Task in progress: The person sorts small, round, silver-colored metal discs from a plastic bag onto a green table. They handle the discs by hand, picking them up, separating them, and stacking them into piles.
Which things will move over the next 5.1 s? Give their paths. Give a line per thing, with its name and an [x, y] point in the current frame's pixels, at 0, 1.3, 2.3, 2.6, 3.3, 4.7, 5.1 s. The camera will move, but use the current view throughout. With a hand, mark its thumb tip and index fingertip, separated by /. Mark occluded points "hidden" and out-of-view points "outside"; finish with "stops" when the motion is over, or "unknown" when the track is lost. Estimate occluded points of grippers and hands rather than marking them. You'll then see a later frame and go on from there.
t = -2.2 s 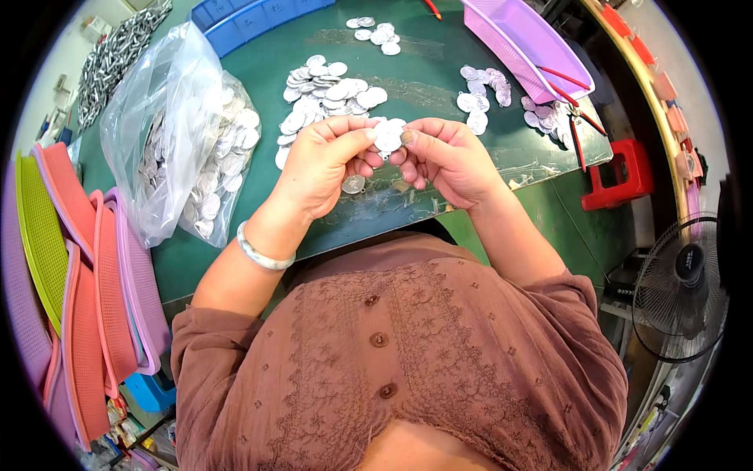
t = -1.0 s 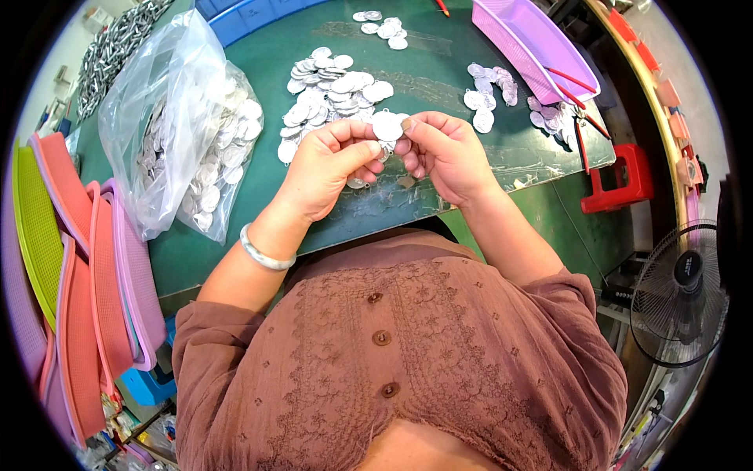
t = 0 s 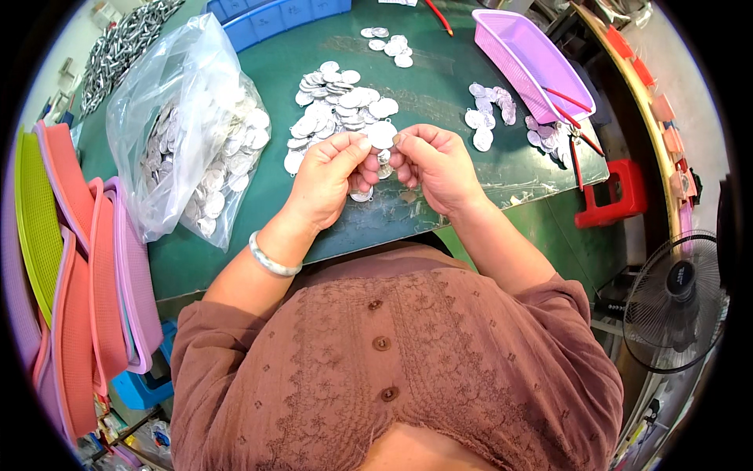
silver metal disc: [381, 135] [420, 51] stops
silver metal disc: hidden [387, 106] [387, 106] [386, 107] [382, 100] [380, 96] [444, 102]
left hand: [364, 142]/[374, 149] [323, 123]/[334, 120] [355, 108]/[361, 107] [347, 107]/[354, 106] [350, 115]/[352, 105] stops
right hand: [400, 137]/[395, 145] [389, 104]/[390, 93] [396, 102]/[395, 88] [394, 111]/[395, 96] [388, 106]/[391, 97] [390, 105]/[389, 94] [452, 107]/[452, 99]

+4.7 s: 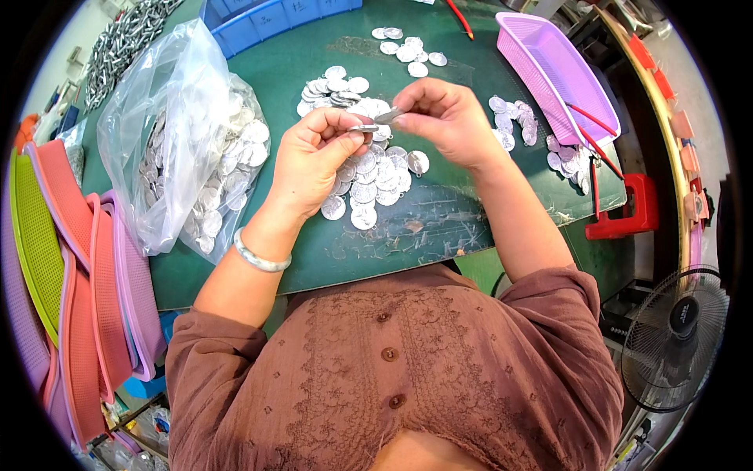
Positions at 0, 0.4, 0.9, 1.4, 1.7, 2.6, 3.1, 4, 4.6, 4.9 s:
small stack of silver discs: [365, 128] [364, 131] [371, 134] [379, 142] [382, 144] [376, 147] [378, 147] [368, 140] [357, 139] [359, 159]
silver metal disc: [388, 115] [461, 122] [491, 137] [506, 146] [506, 146] [506, 146] [506, 146] hidden hidden hidden
silver metal disc: [418, 162] [418, 162] [418, 162] [418, 162] [418, 162] [418, 162] [418, 162] [418, 162] [418, 156] [399, 148]
left hand: [357, 136]/[359, 124] [358, 135]/[361, 125] [364, 140]/[366, 131] [373, 149]/[375, 137] [375, 152]/[377, 140] [364, 150]/[375, 133] [370, 154]/[389, 125] [361, 138]/[373, 133] [356, 139]/[367, 127] [388, 162]/[386, 153]
right hand: [400, 123]/[400, 110] [469, 126]/[470, 117] [496, 140]/[498, 130] [399, 151]/[396, 141] [401, 151]/[402, 145] [395, 165]/[394, 159] [380, 168]/[390, 163] [404, 135]/[406, 128] [430, 162]/[429, 151] [409, 152]/[411, 145]

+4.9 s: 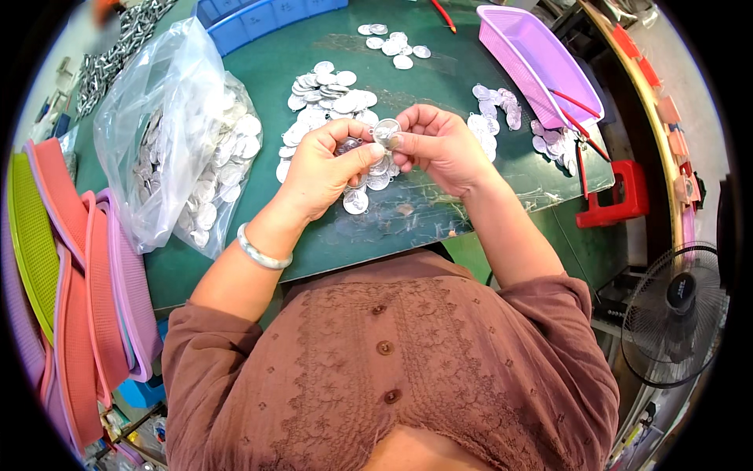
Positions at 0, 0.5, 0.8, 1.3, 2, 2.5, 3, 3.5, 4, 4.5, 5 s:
small stack of silver discs: [349, 146] [341, 140] [342, 140] [351, 128] [336, 130] [336, 136] [341, 147] [332, 135] [331, 133] [333, 135] [339, 152]
silver metal disc: hidden hidden hidden hidden [385, 144] [376, 144] [377, 137] [373, 125] [370, 127] [370, 132] [372, 133]
left hand: [377, 147]/[375, 140] [368, 143]/[367, 136] [367, 143]/[366, 134] [348, 124]/[350, 120] [352, 131]/[358, 120] [358, 139]/[363, 130] [369, 144]/[371, 149] [362, 135]/[361, 132] [358, 132]/[357, 132] [354, 130]/[357, 134] [350, 127]/[359, 134]
right hand: [397, 137]/[398, 132] [392, 138]/[386, 130] [393, 137]/[389, 127] [405, 134]/[395, 120] [393, 156]/[392, 145] [383, 155]/[389, 145] [384, 138]/[375, 124] [385, 130]/[381, 127] [384, 136]/[378, 134] [390, 127]/[379, 129] [393, 127]/[384, 133]

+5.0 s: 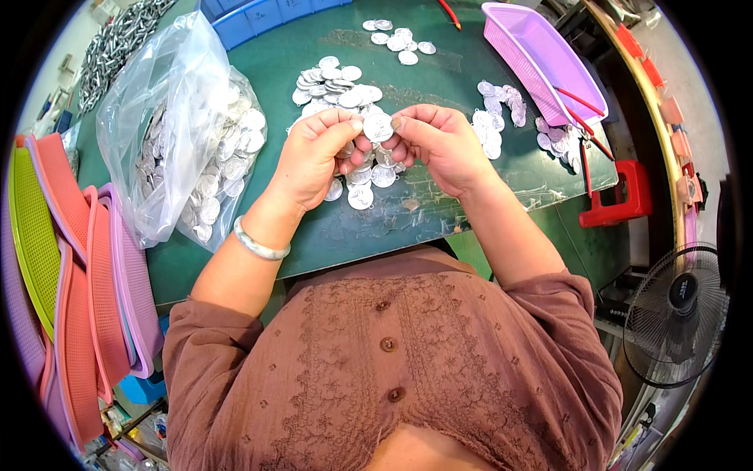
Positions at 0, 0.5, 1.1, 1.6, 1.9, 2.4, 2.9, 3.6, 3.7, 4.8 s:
small stack of silver discs: [345, 146] [348, 140] [346, 132] [342, 131] [342, 130] [340, 130] [340, 131] [348, 152] stops
left hand: [355, 121]/[365, 129] [361, 129]/[370, 122] [372, 135]/[375, 127] [363, 127]/[368, 123] [364, 129]/[368, 122] [366, 134]/[368, 121] [359, 133]/[367, 123] [359, 123]/[371, 128] stops
right hand: [399, 122]/[390, 127] [401, 120]/[391, 127] [396, 123]/[385, 129] [399, 122]/[388, 126] [398, 132]/[388, 122] [394, 143]/[392, 128] [390, 143]/[390, 113] [401, 120]/[392, 126] [401, 120]/[392, 126] [401, 145]/[405, 139]

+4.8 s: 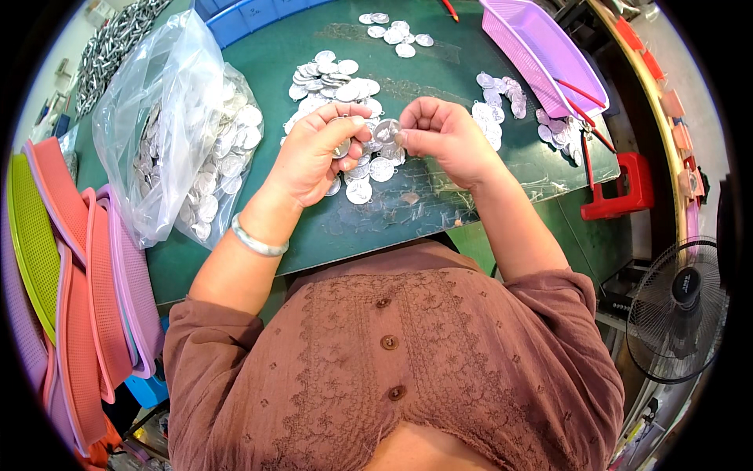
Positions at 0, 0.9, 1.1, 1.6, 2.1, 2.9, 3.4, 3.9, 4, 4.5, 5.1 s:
small stack of silver discs: [341, 144] [339, 126] [336, 123] [334, 124] [335, 132] [345, 131] [346, 135] [347, 136] [347, 136] [336, 141] [332, 136]
left hand: [360, 120]/[369, 115] [369, 128]/[369, 119] [369, 127]/[366, 116] [369, 128]/[368, 113] [350, 113]/[353, 111] [372, 131]/[373, 121] [377, 138]/[376, 127] [374, 138]/[375, 128] [375, 138]/[377, 128] [347, 115]/[348, 113] [340, 110]/[350, 104]
right hand: [400, 138]/[403, 132] [396, 130]/[390, 123] [397, 133]/[393, 121] [398, 132]/[392, 121] [403, 137]/[403, 121] [405, 131]/[409, 126] [401, 132]/[400, 121] [402, 131]/[397, 122] [402, 131]/[395, 122] [399, 135]/[398, 123] [399, 141]/[405, 132]

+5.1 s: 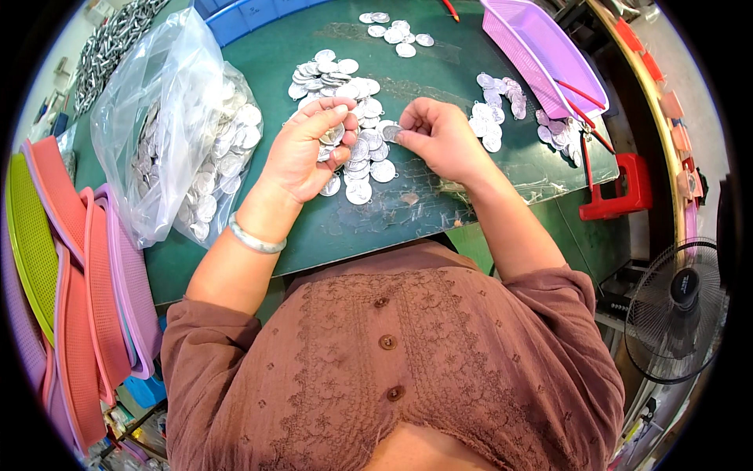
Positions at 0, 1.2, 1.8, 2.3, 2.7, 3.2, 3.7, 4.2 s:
small stack of silver discs: [332, 135] [339, 129] [337, 129] [338, 129] [343, 136] [342, 149] [341, 146] [329, 139]
silver metal disc: [393, 133] [375, 118] [379, 120] [379, 122] [379, 123] [376, 125] [375, 126] [412, 50]
left hand: [339, 110]/[350, 104] [365, 125]/[371, 113] [367, 124]/[374, 111] [365, 124]/[371, 115] [359, 121]/[372, 115] [354, 118]/[370, 118] [356, 115]/[366, 116] [334, 106]/[351, 110]
right hand: [399, 141]/[404, 132] [394, 123]/[389, 106] [396, 129]/[395, 121] [397, 124]/[394, 123] [402, 118]/[393, 118] [402, 115]/[395, 122] [395, 124]/[391, 128] [410, 51]/[415, 57]

